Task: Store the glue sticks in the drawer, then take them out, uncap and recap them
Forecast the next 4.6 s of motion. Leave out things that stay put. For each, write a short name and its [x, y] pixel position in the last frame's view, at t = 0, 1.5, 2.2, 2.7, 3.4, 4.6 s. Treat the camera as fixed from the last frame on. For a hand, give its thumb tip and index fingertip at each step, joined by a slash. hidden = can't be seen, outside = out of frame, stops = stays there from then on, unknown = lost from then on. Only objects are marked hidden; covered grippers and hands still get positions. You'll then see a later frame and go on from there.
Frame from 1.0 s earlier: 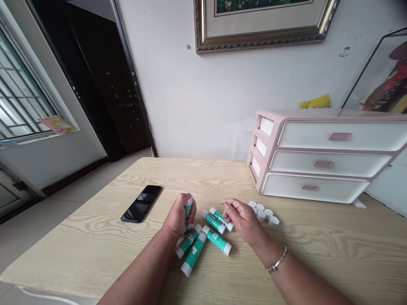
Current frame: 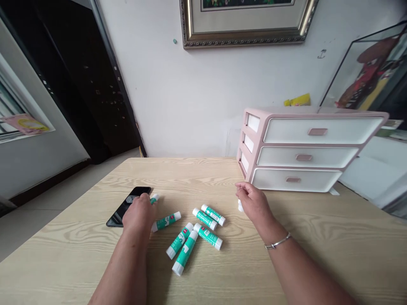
green and white glue stick: [153, 201] [140, 209] stops
green and white glue stick: [166, 222] [169, 210] [184, 202] [199, 208] [197, 212] [170, 200]
white glue stick cap: hidden [241, 200] [220, 195] [209, 202] [203, 208] [176, 193]
left hand: [155, 201]/[150, 202] [170, 213]/[173, 207] [190, 205]/[191, 197] [203, 215]/[206, 209] [208, 219]/[208, 213] [179, 193]/[173, 205]
right hand: [239, 187]/[235, 185] [241, 202]/[238, 198] [220, 195]/[218, 190] [212, 206]/[209, 196] [204, 216]/[201, 202] [221, 198]/[216, 196]

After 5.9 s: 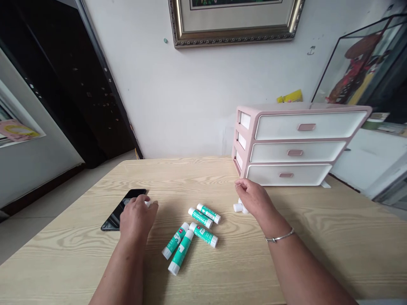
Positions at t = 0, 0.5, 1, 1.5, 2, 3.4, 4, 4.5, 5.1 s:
green and white glue stick: [147, 205] [140, 213] stops
green and white glue stick: [209, 213] [209, 213] [209, 213] [213, 200] [204, 208] [196, 205] [190, 201] [195, 200] [195, 200]
green and white glue stick: [200, 218] [200, 218] [201, 217] [199, 213] [196, 225] stops
white glue stick cap: [238, 208] [235, 206] [236, 207] [225, 204] hidden hidden [213, 197] [210, 190] [207, 192]
left hand: [157, 203]/[153, 200] [183, 218]/[195, 206] [189, 218]/[196, 212] [189, 218]/[194, 216] [199, 210]/[198, 214] [200, 205]/[196, 210] [193, 204]/[193, 205] [196, 205]/[195, 207] [195, 205]/[196, 205]
right hand: [238, 186]/[234, 184] [240, 211]/[228, 202] [241, 209]/[230, 203] [228, 205]/[220, 202] [219, 211]/[212, 213] [209, 212]/[201, 211] [211, 201]/[208, 191] [214, 188]/[210, 185] [212, 191]/[207, 184]

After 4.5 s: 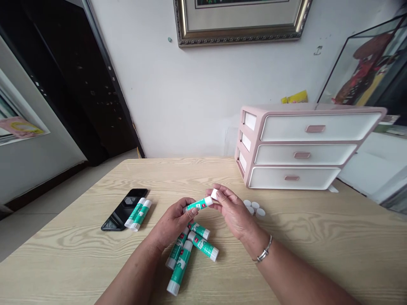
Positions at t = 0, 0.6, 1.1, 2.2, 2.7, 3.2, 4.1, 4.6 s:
green and white glue stick: [199, 204] [200, 205] [198, 204] [171, 211] [169, 212] [165, 204] [155, 210] [149, 213]
white glue stick cap: [215, 194] [212, 196] [208, 198] [172, 202] [170, 204] [169, 197] [160, 200] [155, 202]
left hand: [198, 208]/[198, 210] [198, 207]/[199, 208] [196, 208]/[199, 207] [173, 194]/[177, 214] [170, 195]/[173, 210] [167, 204]/[163, 209] [173, 204]/[170, 203] [185, 227]/[187, 224]
right hand: [218, 191]/[213, 187] [216, 194]/[210, 186] [209, 201]/[206, 192] [214, 200]/[209, 192] [215, 198]/[209, 194] [216, 197]/[211, 195] [245, 200]/[246, 195] [245, 203]/[241, 200]

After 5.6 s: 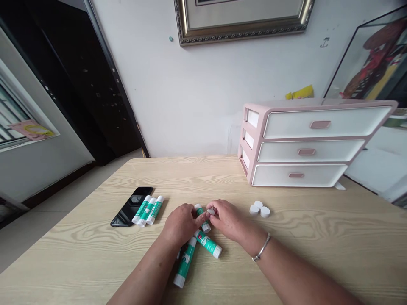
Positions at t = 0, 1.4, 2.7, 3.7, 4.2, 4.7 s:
green and white glue stick: [202, 218] [202, 204] [169, 208] [162, 205] stops
green and white glue stick: [176, 243] [176, 243] [176, 243] [176, 243] [176, 243] [171, 236]
white glue stick cap: [211, 212] [212, 198] [172, 200] [166, 200] stops
left hand: [207, 213]/[196, 218] [201, 209]/[202, 209] [174, 194]/[177, 211] [164, 208]/[162, 205] [177, 207]/[167, 226] [177, 231]/[171, 232]
right hand: [212, 215]/[207, 210] [215, 198]/[212, 193] [216, 198]/[211, 196] [217, 196]/[213, 198] [232, 190]/[229, 189] [253, 206]/[249, 199]

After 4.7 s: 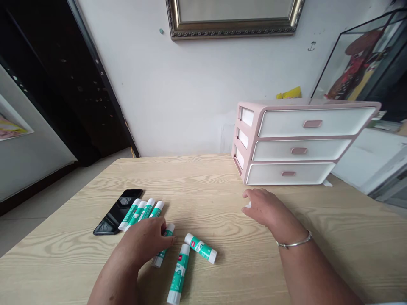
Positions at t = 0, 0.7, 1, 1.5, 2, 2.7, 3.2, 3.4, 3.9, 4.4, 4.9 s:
green and white glue stick: [163, 246] [161, 231] [174, 217] [190, 217] [191, 220] [181, 220] [164, 220] [162, 222] [176, 212] [167, 212] [164, 210]
white glue stick cap: [248, 204] [231, 203] [212, 204] [206, 202] [203, 207] [191, 207] [169, 207] [166, 208] [182, 204] [172, 207] [166, 202]
left hand: [170, 236]/[163, 237] [167, 219]/[162, 226] [181, 206]/[182, 207] [194, 214]/[198, 208] [198, 219]/[202, 212] [192, 208]/[191, 223] [169, 199]/[172, 225] [166, 202]/[171, 227] [187, 204]/[184, 217] [161, 215]/[167, 211] [164, 212]/[161, 209]
right hand: [248, 206]/[244, 198] [231, 204]/[225, 200] [211, 205]/[208, 200] [207, 205]/[205, 199] [205, 210]/[201, 200] [202, 215]/[197, 198] [209, 205]/[202, 201] [210, 204]/[203, 203] stops

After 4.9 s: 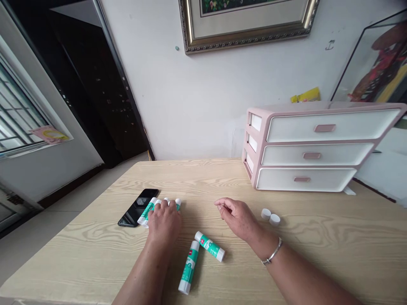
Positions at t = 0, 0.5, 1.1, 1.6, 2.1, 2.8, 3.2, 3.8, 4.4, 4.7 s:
green and white glue stick: [189, 266] [189, 266] [188, 267] [182, 224] [205, 207] [209, 207] [207, 209] [196, 213] [192, 212] [192, 210]
green and white glue stick: [210, 246] [210, 246] [210, 246] [210, 246] [218, 231] [221, 225] stops
white glue stick cap: [266, 214] [265, 213] [263, 211] [231, 200] [220, 199] [218, 199] [213, 204] [199, 206] [194, 206] [196, 205]
left hand: [176, 211]/[173, 208] [204, 222]/[190, 234] [194, 263]/[182, 254] [189, 216]/[182, 223] [210, 201]/[213, 201] [211, 212]/[214, 206] [213, 214]/[216, 207] [201, 200]/[200, 219] [194, 200]/[194, 217] [197, 208]/[189, 217]
right hand: [219, 206]/[214, 205] [232, 200]/[229, 201] [268, 215]/[259, 207] [230, 200]/[227, 193] [219, 200]/[217, 193] [220, 201]/[216, 193] [217, 206]/[211, 197] [220, 202]/[217, 194] [222, 202]/[217, 199] [224, 202]/[220, 200]

